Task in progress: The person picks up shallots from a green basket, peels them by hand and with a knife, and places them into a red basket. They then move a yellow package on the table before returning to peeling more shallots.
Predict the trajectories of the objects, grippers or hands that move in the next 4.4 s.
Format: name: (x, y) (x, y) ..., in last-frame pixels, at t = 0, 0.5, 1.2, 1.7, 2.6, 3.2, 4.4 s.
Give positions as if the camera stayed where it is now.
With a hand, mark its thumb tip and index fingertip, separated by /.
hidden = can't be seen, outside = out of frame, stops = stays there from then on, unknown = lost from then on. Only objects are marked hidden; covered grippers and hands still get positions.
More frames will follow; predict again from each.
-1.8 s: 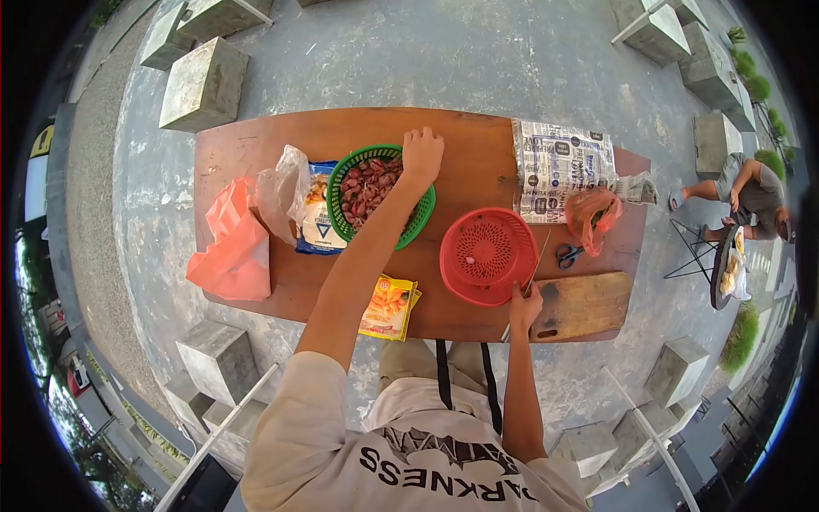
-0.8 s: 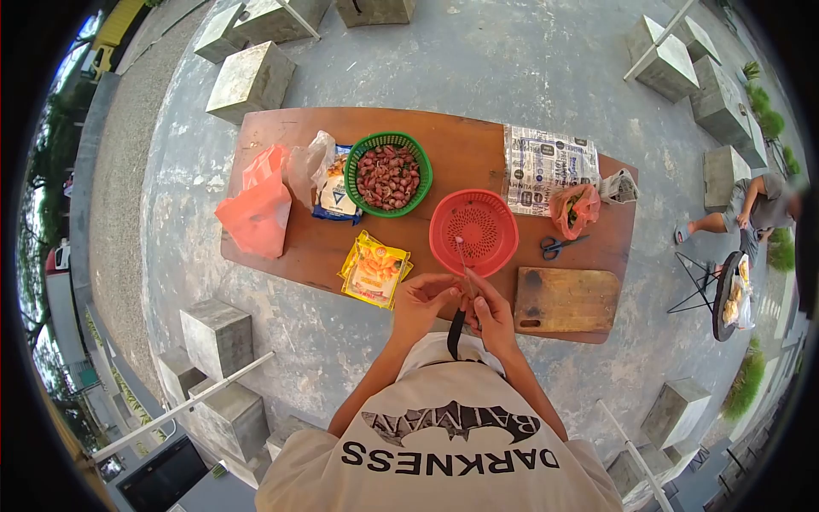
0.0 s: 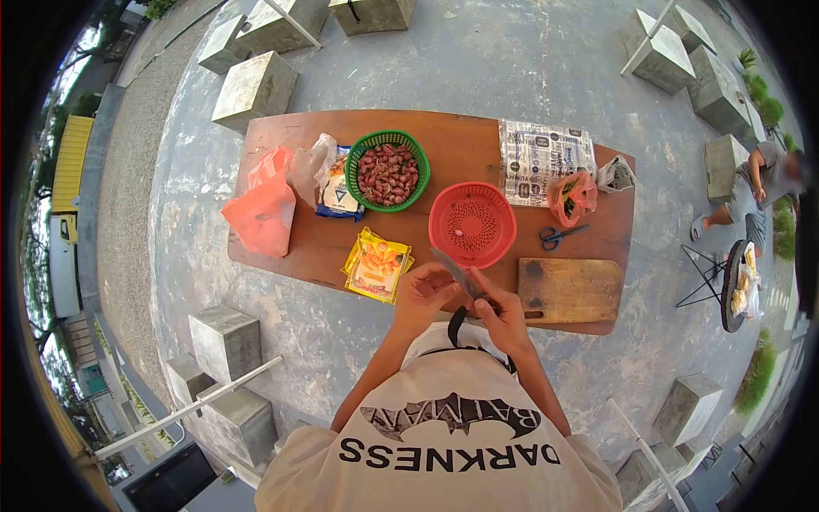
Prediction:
kitchen knife: (470, 285) (466, 295) (495, 289) (541, 302) (488, 311) (491, 310) (496, 301)
small purple shallot: (461, 279) (461, 277) (477, 286) (475, 284) (482, 311) (484, 297) (484, 290)
left hand: (456, 286)/(457, 266) (457, 294)/(460, 275) (467, 289)/(475, 274) (472, 289)/(479, 272) (480, 315)/(487, 303) (480, 308)/(483, 294) (475, 297)/(481, 282)
right hand: (479, 299)/(476, 268) (472, 312)/(468, 281) (500, 299)/(490, 275) (547, 304)/(552, 282) (492, 326)/(490, 299) (498, 322)/(494, 291) (505, 303)/(486, 289)

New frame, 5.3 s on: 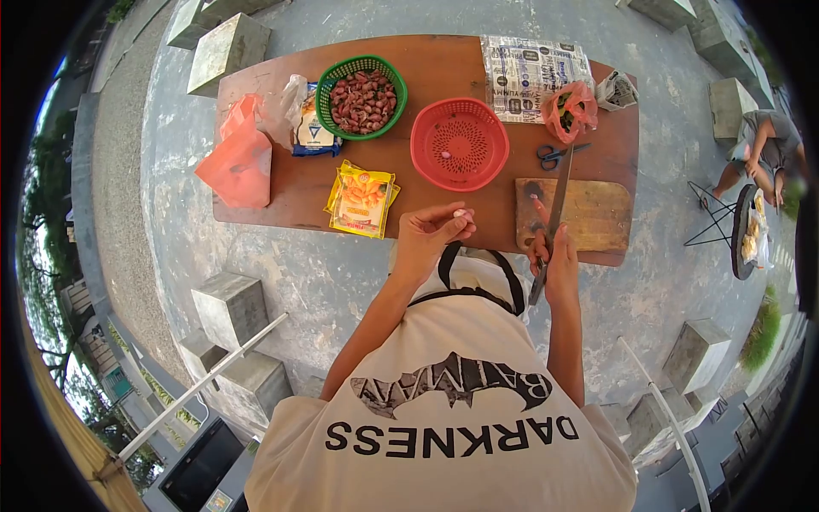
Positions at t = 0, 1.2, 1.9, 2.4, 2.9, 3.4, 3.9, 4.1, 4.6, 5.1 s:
kitchen knife: (553, 228) (476, 232) (439, 258) (414, 243) (429, 239) (446, 227) (429, 252) (423, 251) (458, 248) (415, 248)
small purple shallot: (463, 214) (466, 227) (427, 221) (412, 224) (415, 226) (424, 239) (427, 234) (420, 235) (411, 232) (408, 234)
left hand: (462, 222)/(463, 202) (465, 234)/(468, 217) (421, 221)/(424, 211) (403, 232)/(408, 218) (414, 234)/(420, 215) (421, 248)/(422, 226) (418, 246)/(421, 230) (413, 248)/(417, 233) (407, 238)/(409, 221) (402, 240)/(406, 228)
right hand: (561, 222)/(539, 205) (483, 243)/(473, 221) (440, 267)/(456, 212) (416, 258)/(420, 212) (427, 248)/(449, 205) (440, 247)/(445, 209) (429, 269)/(438, 216) (424, 265)/(430, 220) (448, 257)/(463, 212) (417, 262)/(423, 222)

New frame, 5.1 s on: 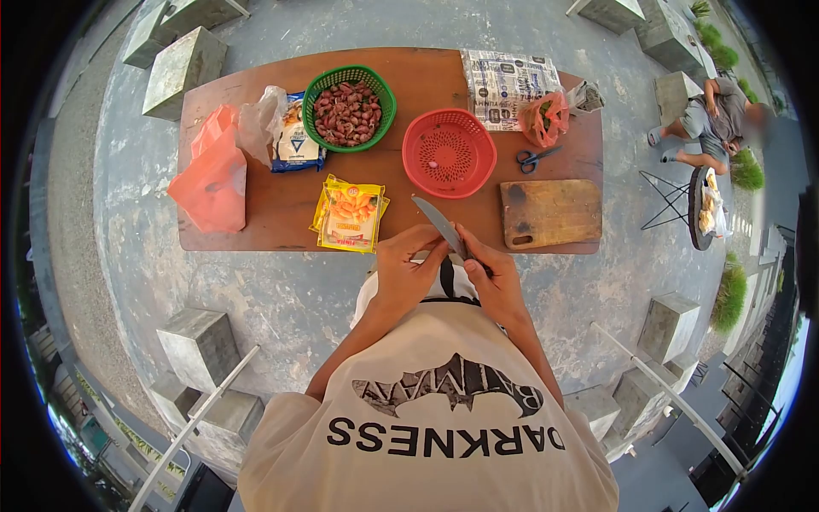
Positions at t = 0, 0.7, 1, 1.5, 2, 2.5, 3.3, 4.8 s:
kitchen knife: (459, 248) (462, 228) (475, 247) (515, 245) (572, 196) (573, 257) (567, 260) (592, 239)
small purple shallot: (452, 236) (448, 222) (464, 235) (499, 234) (525, 235) (549, 244) (548, 243) (562, 240)
left hand: (446, 242)/(450, 230) (443, 235)/(438, 219) (461, 240)/(458, 225) (499, 244)/(492, 230) (521, 244)/(513, 231) (549, 246)/(545, 237) (546, 250)/(546, 241) (564, 254)/(555, 231)
right hand: (464, 262)/(465, 223) (470, 241)/(453, 215) (483, 260)/(471, 216) (525, 257)/(510, 233) (578, 202)/(559, 181) (580, 269)/(567, 232) (577, 270)/(565, 237) (597, 255)/(578, 215)

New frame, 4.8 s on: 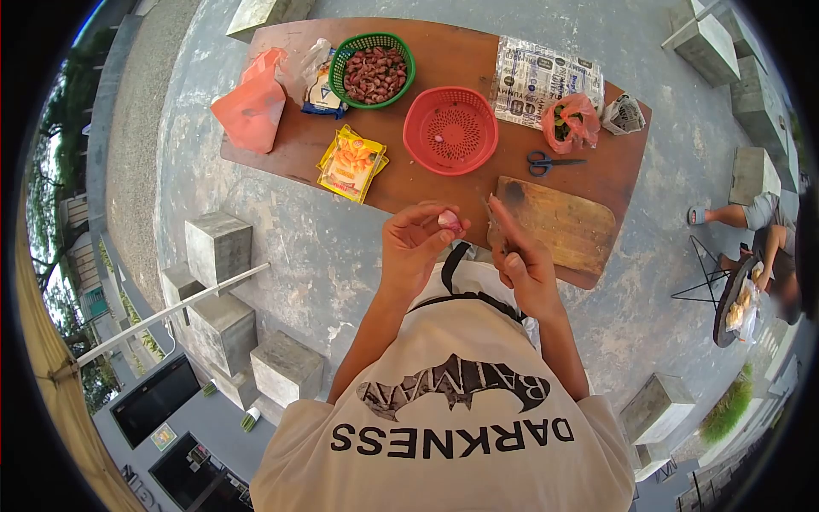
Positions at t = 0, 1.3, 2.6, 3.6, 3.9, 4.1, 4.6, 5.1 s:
kitchen knife: (502, 238) (490, 238) (437, 282) (420, 257) (468, 283) (498, 302) (633, 379) (691, 287)
small purple shallot: (449, 221) (465, 239) (429, 259) (406, 244) (421, 240) (460, 273) (633, 357) (691, 286)
left hand: (448, 238)/(442, 208) (467, 252)/(458, 231) (430, 268)/(423, 250) (397, 248)/(403, 230) (412, 243)/(418, 229) (452, 277)/(453, 256) (627, 362)/(628, 356) (685, 294)/(686, 286)
right hand: (498, 258)/(495, 205) (499, 258)/(481, 223) (447, 297)/(445, 241) (424, 280)/(419, 244) (466, 293)/(463, 256) (496, 317)/(520, 264) (630, 389)/(646, 357) (692, 303)/(680, 281)

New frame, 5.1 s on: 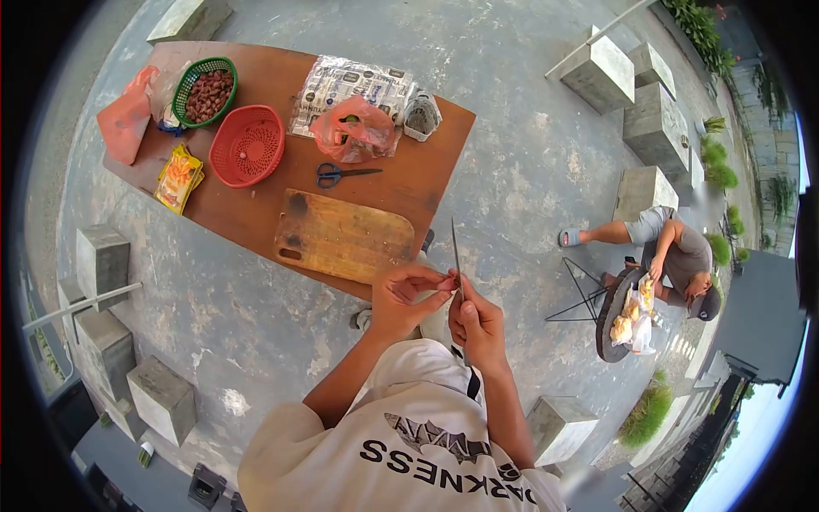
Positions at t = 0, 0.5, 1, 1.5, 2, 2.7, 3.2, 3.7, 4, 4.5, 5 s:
kitchen knife: (459, 284) (556, 174) (588, 58) outside outside outside outside (256, 4) (243, 7) (223, 13) (206, 23)
small purple shallot: (452, 280) (557, 161) (568, 88) (520, 11) outside outside outside (247, 143) (250, 156) (275, 135) (275, 135)
left hand: (444, 292)/(441, 280) (542, 162)/(540, 149) (580, 59)/(576, 51) outside outside outside outside (227, 110)/(230, 118) (225, 131)/(229, 143) (204, 88)/(207, 94) (201, 81)/(199, 89)
right hand: (457, 303)/(444, 277) (561, 169)/(550, 151) (599, 56)/(571, 55) outside outside outside outside (257, 8)/(261, 12) outside (222, 12)/(233, 11) (205, 19)/(219, 15)

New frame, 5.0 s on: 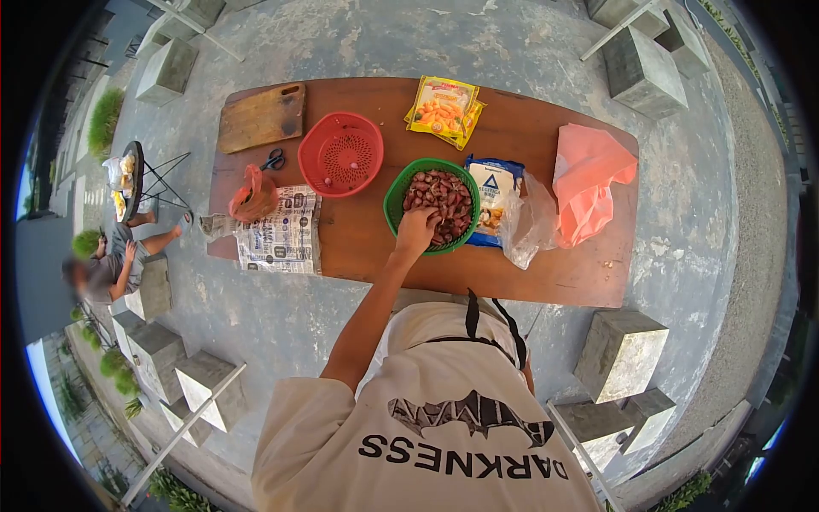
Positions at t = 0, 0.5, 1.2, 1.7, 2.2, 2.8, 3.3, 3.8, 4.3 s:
kitchen knife: (529, 332) (535, 326) (376, 300) (302, 304) (304, 306) (295, 304) (314, 316) (247, 308) (250, 305)
small reddish shallot: (434, 215) (429, 228) (326, 259) (300, 284) (301, 296) (300, 275) (275, 273) (256, 284) (257, 289)
left hand: (438, 221)/(437, 211) (412, 230)/(421, 224) (315, 265)/(318, 250) (301, 295)/(302, 284) (296, 297)/(296, 292) (294, 282)/(296, 268) (274, 277)/(278, 261) (254, 287)/(252, 276) (258, 289)/(254, 283)
right hand: (529, 337)/(514, 345) (539, 308)/(519, 312) (356, 283)/(371, 241) (294, 313)/(311, 272) (294, 314)/(310, 281) (299, 299)/(286, 303) (311, 312)/(324, 271) (250, 318)/(251, 275) (252, 315)/(251, 278)

